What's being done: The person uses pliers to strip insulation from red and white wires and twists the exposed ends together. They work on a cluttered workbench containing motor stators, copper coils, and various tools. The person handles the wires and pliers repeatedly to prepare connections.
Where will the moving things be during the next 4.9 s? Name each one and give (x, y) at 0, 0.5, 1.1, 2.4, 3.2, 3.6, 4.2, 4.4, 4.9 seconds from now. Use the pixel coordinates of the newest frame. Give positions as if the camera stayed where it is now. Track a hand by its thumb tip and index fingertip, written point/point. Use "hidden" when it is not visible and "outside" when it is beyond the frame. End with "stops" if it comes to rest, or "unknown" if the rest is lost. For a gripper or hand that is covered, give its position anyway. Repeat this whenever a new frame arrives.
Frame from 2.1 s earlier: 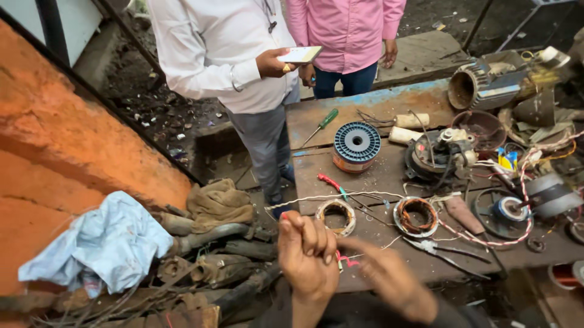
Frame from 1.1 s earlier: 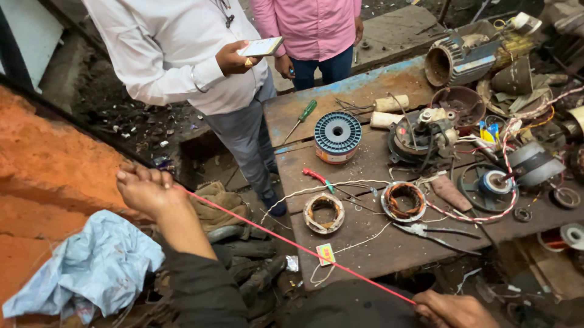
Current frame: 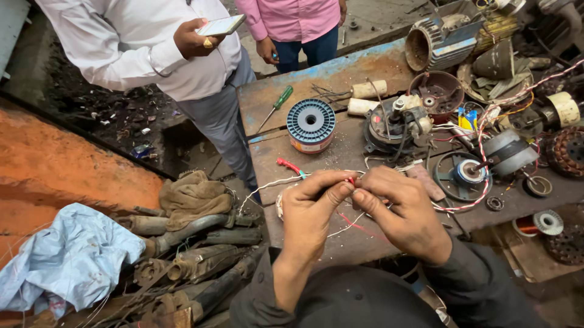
red insulated wire: (352, 182) (312, 215) (303, 222) hidden (292, 264) (293, 254) (305, 233) (306, 227) (303, 208)
black-handled pliers: (397, 219) (397, 219) (397, 219) (397, 219) (391, 217) (392, 226) (361, 219) (324, 217) (327, 217)
left hand: (346, 186)/(348, 175) (212, 163)/(222, 160) (203, 183)/(204, 169) (296, 227)/(298, 210) (276, 223)/(292, 222) (260, 209)/(281, 199) (281, 180)/(307, 175) (291, 179)/(316, 177) (293, 183)/(315, 185)
right hand: (354, 196)/(356, 191) (361, 246)/(358, 249) (366, 248)/(359, 255) unknown

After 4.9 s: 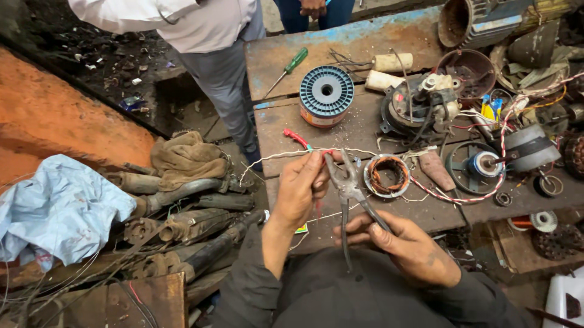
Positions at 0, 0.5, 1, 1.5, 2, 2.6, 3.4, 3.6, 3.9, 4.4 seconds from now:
red insulated wire: (323, 182) (352, 177) (355, 200) (367, 259) (337, 214) (337, 215) (220, 189) (233, 209) (241, 173) (215, 189)
white insulated wire: (285, 154) (285, 154) (285, 154) (285, 154) (285, 154) (285, 154) (285, 154) (285, 154) (256, 172) (244, 212)
black-handled pliers: (350, 193) (365, 190) (373, 210) (388, 265) (354, 220) (359, 219) (381, 224) (371, 222) (362, 217) (366, 213)
left hand: (314, 154)/(338, 158) (344, 180)/(341, 197) (354, 211)/(352, 207) (365, 260)/(354, 247) (336, 214)/(330, 208) (349, 229)/(331, 209) (230, 184)/(228, 185) (226, 174)/(229, 174) (243, 173)/(247, 177) (227, 188)/(237, 181)
right hand: (373, 229)/(347, 228) (384, 228)/(364, 236) (393, 250)/(385, 256) (415, 292)/(404, 304) (374, 266)/(356, 274) (378, 264)/(375, 275) (391, 245)/(397, 235) (389, 245)/(389, 230) (381, 234)/(381, 219) (309, 209)/(300, 194)

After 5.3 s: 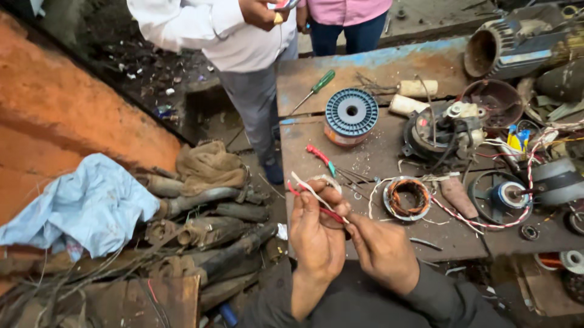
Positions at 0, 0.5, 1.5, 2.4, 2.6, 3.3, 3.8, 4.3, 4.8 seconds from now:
red insulated wire: (328, 213) (340, 228) (343, 230) (344, 241) (348, 207) (350, 221) (340, 183) (349, 185) (359, 202)
white insulated wire: (321, 200) (345, 208) (347, 211) (386, 208) (400, 170) (400, 194) (361, 169) (367, 174) (365, 195)
black-handled pliers: (422, 242) (422, 242) (422, 242) (422, 242) (422, 242) (422, 242) (389, 237) (391, 212) (377, 209)
left hand: (302, 195)/(318, 185) (287, 201)/(301, 183) (332, 219)/(341, 196) (262, 237)/(273, 228) (260, 233)/(272, 223) (342, 223)/(349, 224) (333, 190)/(343, 194) (346, 191)/(357, 193) (354, 206)/(361, 211)
right hand: (349, 231)/(347, 213) (348, 236)/(346, 231) (344, 240)/(343, 235) (410, 229)/(392, 215) (403, 189)/(384, 174) (378, 233)/(391, 225) (398, 260)/(406, 251) (396, 253)/(383, 255) (381, 243)/(374, 243)

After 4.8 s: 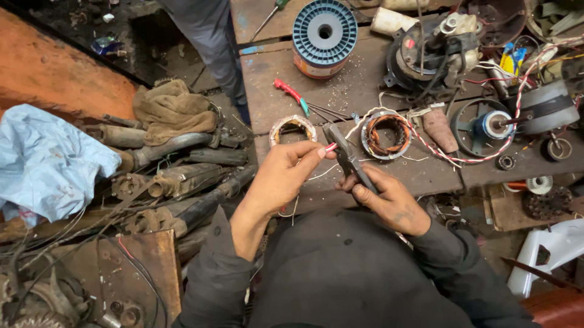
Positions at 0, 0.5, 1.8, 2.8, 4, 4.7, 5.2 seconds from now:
red insulated wire: (329, 147) (319, 149) (293, 185) (339, 202) (333, 195) (327, 156) (328, 173)
white insulated wire: (329, 149) (323, 145) (250, 158) (309, 184) (340, 216) (332, 162) (348, 179)
black-handled pliers: (347, 159) (371, 139) (387, 178) (344, 195) (351, 192) (394, 172) (378, 190)
left hand: (323, 153)/(332, 156) (310, 156)/(325, 155) (270, 162)/(270, 154) (326, 195)/(331, 186) (353, 201)/(333, 192) (351, 167)/(334, 155) (344, 184)/(343, 176)
right hand: (354, 189)/(348, 187) (369, 172)/(362, 177) (394, 202)/(411, 187) (365, 204)/(367, 188) (364, 222)/(363, 208) (394, 191)/(400, 170) (378, 199)/(386, 179)

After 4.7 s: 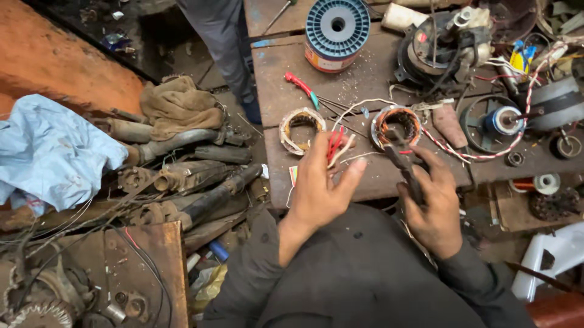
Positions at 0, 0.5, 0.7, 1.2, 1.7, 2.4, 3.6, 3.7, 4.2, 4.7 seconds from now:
red insulated wire: (335, 146) (335, 165) (327, 166) (336, 185) (331, 189) (316, 215) (339, 139) (347, 141) (354, 160) (351, 194)
white insulated wire: (340, 152) (355, 172) (352, 176) (343, 198) (335, 204) (331, 200) (347, 134) (343, 138) (347, 154) (344, 205)
black-handled pliers: (401, 164) (386, 180) (382, 183) (373, 200) (371, 206) (371, 179) (401, 148) (398, 152) (372, 168) (365, 184)
left hand: (359, 156)/(342, 145) (351, 176)/(349, 168) (352, 183)/(346, 171) (352, 203)/(353, 186) (346, 210)/(348, 194) (333, 217)/(345, 210) (365, 150)/(340, 143) (354, 151)/(341, 143) (347, 175)/(343, 168) (342, 194)/(344, 197)
right hand: (401, 185)/(407, 164) (384, 193)/(393, 172) (382, 197)/(389, 177) (388, 212)/(388, 199) (388, 215)/(386, 200) (378, 198)/(378, 185) (398, 180)/(402, 155) (399, 180)/(402, 155) (400, 186)/(389, 161) (391, 200)/(385, 181)

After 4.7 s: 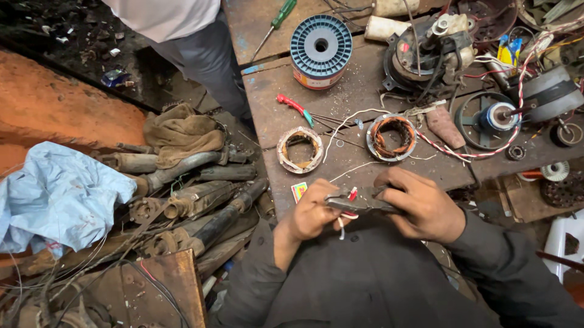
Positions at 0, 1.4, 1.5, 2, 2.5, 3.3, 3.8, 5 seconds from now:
red insulated wire: (349, 211) (333, 187) (333, 188) (346, 194) (321, 163) (323, 176) (311, 166) (342, 177)
white insulated wire: (343, 222) (337, 186) (337, 186) (347, 198) (325, 162) (324, 169) (319, 170) (323, 148)
black-handled pliers: (360, 202) (392, 191) (395, 194) (411, 209) (406, 191) (393, 201) stops
left hand: (340, 212)/(343, 214) (362, 202)/(343, 187) (368, 205)/(342, 185) (368, 193)/(345, 192) (355, 176)/(338, 143) (351, 192)/(320, 146) (277, 145)/(289, 124) (317, 156)/(337, 137)
right hand: (390, 212)/(382, 195) (387, 206)/(383, 189) (389, 209)/(384, 191) (389, 216)/(386, 197) (401, 206)/(402, 188) (352, 204)/(348, 172) (357, 194)/(364, 193) (358, 196)/(355, 170)

